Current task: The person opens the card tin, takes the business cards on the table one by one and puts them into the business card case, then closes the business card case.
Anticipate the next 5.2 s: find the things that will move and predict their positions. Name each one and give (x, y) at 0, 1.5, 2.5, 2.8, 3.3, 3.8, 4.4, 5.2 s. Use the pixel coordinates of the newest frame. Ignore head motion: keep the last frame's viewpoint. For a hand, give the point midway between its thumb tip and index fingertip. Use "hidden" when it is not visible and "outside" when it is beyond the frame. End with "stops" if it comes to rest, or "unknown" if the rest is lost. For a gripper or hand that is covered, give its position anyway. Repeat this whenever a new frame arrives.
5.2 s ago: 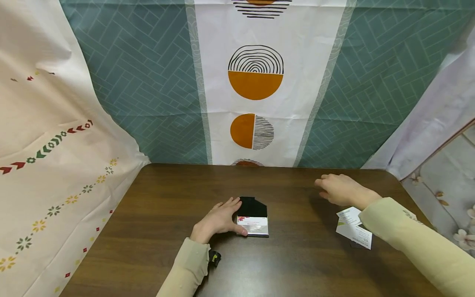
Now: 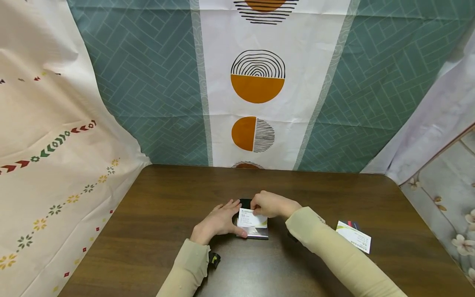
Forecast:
white business card with yellow stripe: (354, 237) (354, 237) (354, 237) (353, 236) (354, 236) (354, 236) (353, 238) (327, 230)
right hand: (251, 215) (253, 220) (327, 222) (345, 227) (351, 237) (352, 237) (353, 234) (327, 225)

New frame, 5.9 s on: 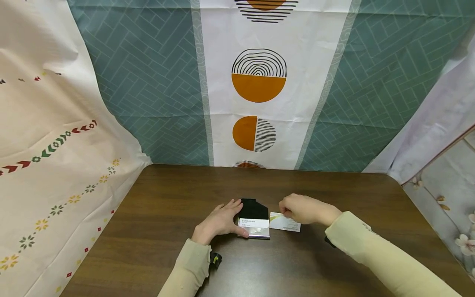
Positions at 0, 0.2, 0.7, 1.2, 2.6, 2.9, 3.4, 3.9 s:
white business card with yellow stripe: (285, 222) (282, 218) (266, 209) (254, 214) (253, 222) (253, 223) (252, 223) (249, 224)
right hand: (285, 216) (279, 211) (262, 204) (251, 207) (251, 219) (252, 221) stops

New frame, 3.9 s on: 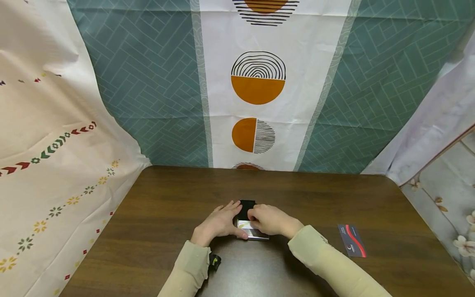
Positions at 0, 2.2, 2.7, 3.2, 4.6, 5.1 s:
dark business card with red stripe: (352, 241) (352, 241) (346, 238) (341, 235) (272, 203) (256, 208)
right hand: (250, 225) (353, 241) unknown

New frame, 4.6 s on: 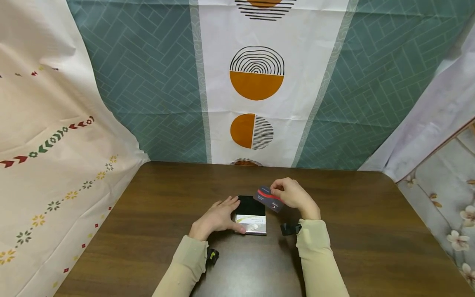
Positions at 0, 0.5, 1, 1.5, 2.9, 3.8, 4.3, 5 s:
dark business card with red stripe: (269, 199) (254, 204) (252, 207) (251, 214) (249, 220) stops
right hand: (270, 194) (253, 198) (252, 200) (250, 206) (247, 218) (247, 216) (260, 212) (263, 212)

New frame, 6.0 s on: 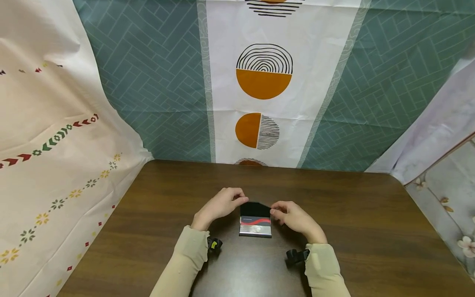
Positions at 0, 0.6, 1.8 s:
left hand: (245, 202) (247, 219) (250, 226)

